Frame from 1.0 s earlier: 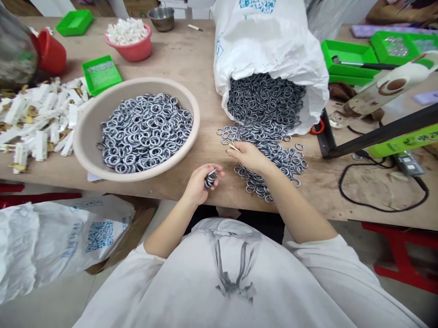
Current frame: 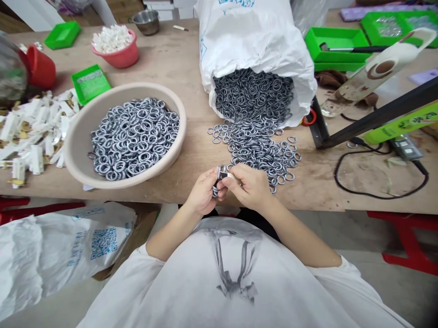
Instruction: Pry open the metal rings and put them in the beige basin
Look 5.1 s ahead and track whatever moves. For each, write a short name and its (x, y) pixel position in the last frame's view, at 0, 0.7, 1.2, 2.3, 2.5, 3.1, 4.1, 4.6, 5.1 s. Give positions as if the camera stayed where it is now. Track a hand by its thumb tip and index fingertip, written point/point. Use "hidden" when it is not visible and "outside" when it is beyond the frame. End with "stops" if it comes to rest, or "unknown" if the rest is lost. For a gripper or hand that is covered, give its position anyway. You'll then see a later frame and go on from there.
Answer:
small knife with a cream handle: (227, 175) (214, 139) (235, 165) (215, 132) (215, 142) (240, 152) (229, 177) (225, 180) (221, 150)
bunch of metal rings: hidden hidden (222, 167) (221, 181) (208, 178) hidden (218, 180) (216, 185) (202, 188)
left hand: (225, 168)/(219, 179) (154, 136)/(154, 132) (223, 162)/(223, 175) (223, 177)/(228, 176) (212, 173)/(212, 174) (215, 139)/(215, 142) (224, 173)/(218, 180) (223, 174)/(216, 182) (208, 181)/(211, 177)
right hand: (223, 180)/(231, 185) (215, 142)/(218, 140) (224, 167)/(224, 165) (213, 138)/(217, 128) (217, 141)/(219, 140) (232, 155)/(232, 150) (222, 182)/(233, 187) (218, 182)/(230, 189) (220, 152)/(226, 150)

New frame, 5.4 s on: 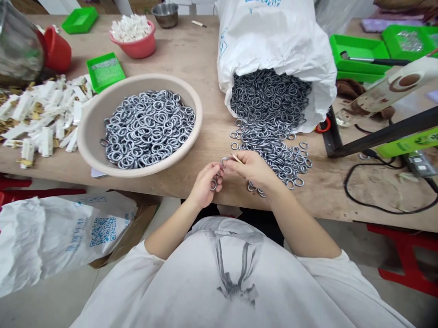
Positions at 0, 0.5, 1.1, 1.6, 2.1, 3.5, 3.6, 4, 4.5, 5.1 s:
small knife with a cream handle: (236, 159) (251, 164) (241, 159) (241, 161) (243, 167) (240, 160) (240, 158) (241, 172) (241, 144) (238, 162)
bunch of metal rings: (214, 182) (232, 177) (234, 186) (222, 179) (231, 182) (230, 170) (232, 171) (227, 179) (228, 183) (219, 171)
left hand: (221, 167)/(223, 170) (237, 167)/(230, 180) (237, 176)/(228, 188) (225, 166)/(229, 174) (237, 169)/(228, 182) (230, 170)/(230, 172) (234, 170)/(231, 175) (236, 165)/(228, 179) (236, 175)/(232, 186) (235, 167)/(229, 168)
right hand: (223, 161)/(228, 167) (238, 167)/(237, 171) (235, 159)/(242, 168) (230, 161)/(230, 170) (235, 171)/(236, 174) (234, 167)/(233, 175) (233, 164)/(234, 172) (233, 172)/(236, 175) (235, 147)/(240, 146) (233, 170)/(232, 163)

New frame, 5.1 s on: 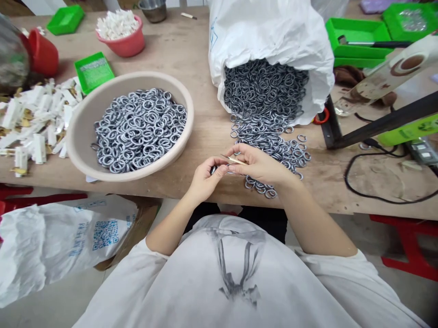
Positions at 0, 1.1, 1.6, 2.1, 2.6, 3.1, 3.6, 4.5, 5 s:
small knife with a cream handle: (233, 159) (230, 173) (221, 173) (221, 168) (228, 133) (235, 158) (233, 175) (233, 148) (235, 172)
bunch of metal rings: (214, 170) (223, 181) (214, 179) (212, 190) (207, 180) (224, 179) (223, 183) (216, 179) (224, 183)
left hand: (230, 165)/(225, 166) (231, 166)/(223, 179) (220, 163)/(214, 177) (221, 169)/(215, 182) (213, 171)/(217, 166) (233, 165)/(228, 177) (232, 170)/(223, 181) (218, 162)/(219, 166) (233, 166)/(225, 178)
right hand: (228, 169)/(227, 161) (228, 176)/(236, 183) (217, 177)/(230, 182) (210, 179)/(216, 173) (234, 134)/(234, 134) (224, 162)/(229, 173) (227, 181)/(243, 188) (225, 151)/(223, 160) (231, 177)/(239, 184)

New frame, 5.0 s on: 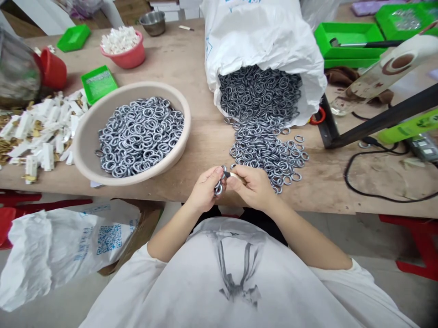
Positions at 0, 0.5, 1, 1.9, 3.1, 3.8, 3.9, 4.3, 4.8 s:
small knife with a cream handle: (231, 174) (232, 166) (223, 125) (230, 162) (231, 146) (236, 152) (242, 163) (240, 174) (234, 165)
bunch of metal rings: (220, 185) (217, 189) (204, 185) (217, 176) (219, 193) (211, 183) (221, 187) (220, 185) (221, 193)
left hand: (226, 168)/(221, 180) (227, 173)/(221, 186) (210, 172)/(215, 168) (219, 164)/(220, 170) (225, 183)/(222, 191) (219, 166)/(218, 172) (231, 170)/(231, 176) (232, 170)/(224, 179) (232, 176)/(222, 186)
right hand: (226, 178)/(235, 185) (230, 168)/(239, 178) (228, 123)/(229, 123) (222, 167)/(223, 172) (228, 146)/(235, 155) (225, 153)/(222, 158) (230, 163)/(227, 167) (232, 175)/(233, 175) (233, 166)/(241, 178)

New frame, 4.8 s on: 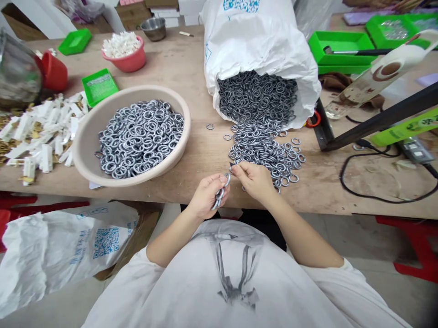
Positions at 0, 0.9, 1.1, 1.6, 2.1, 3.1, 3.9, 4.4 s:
small knife with a cream handle: (233, 167) hidden hidden (247, 174) (232, 180) (223, 143) (234, 170) (224, 180)
bunch of metal rings: hidden hidden hidden (236, 174) (226, 174) hidden (222, 175) (219, 175)
single metal ring: (227, 137) (227, 137) (227, 137) (227, 137) (227, 137) (216, 150) hidden hidden
left hand: (231, 177)/(221, 187) (214, 130)/(216, 128) (211, 136)/(215, 137) (240, 174)/(233, 183) (231, 169)/(225, 182) (205, 167)/(207, 166) (225, 169)/(221, 185) (222, 167)/(217, 184)
right hand: (232, 168)/(240, 180) (255, 175)/(255, 184) (260, 175)/(258, 184) (231, 177)/(230, 171) (225, 184)/(234, 188) (217, 149)/(220, 155) (221, 173)/(222, 170) (222, 183)/(229, 188)

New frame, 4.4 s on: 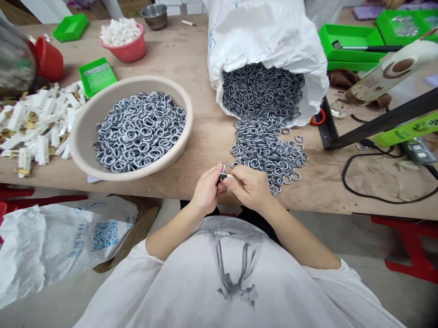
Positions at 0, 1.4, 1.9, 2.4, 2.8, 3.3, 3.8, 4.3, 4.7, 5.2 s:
small knife with a cream handle: (227, 176) (248, 160) (244, 165) (236, 176) (233, 178) (234, 161) (239, 161) (239, 166) (226, 182) (239, 160)
bunch of metal rings: (222, 171) (230, 170) (230, 175) (226, 173) (227, 176) (202, 176) (212, 173) (223, 182) (218, 178) (221, 182)
left hand: (226, 163)/(219, 180) (236, 166)/(235, 176) (229, 164)/(229, 180) (228, 163)/(224, 182) (232, 169)/(225, 186) (208, 169)/(211, 169) (219, 172)/(217, 175) (228, 171)/(223, 185) (222, 165)/(218, 180) (226, 170)/(221, 186)
right hand: (225, 179)/(231, 185) (237, 159)/(235, 165) (232, 164)/(227, 171) (233, 177)/(242, 187) (229, 179)/(243, 188) (233, 164)/(236, 159) (236, 166)/(238, 162) (225, 169)/(224, 172) (222, 187)/(231, 188) (234, 162)/(239, 173)

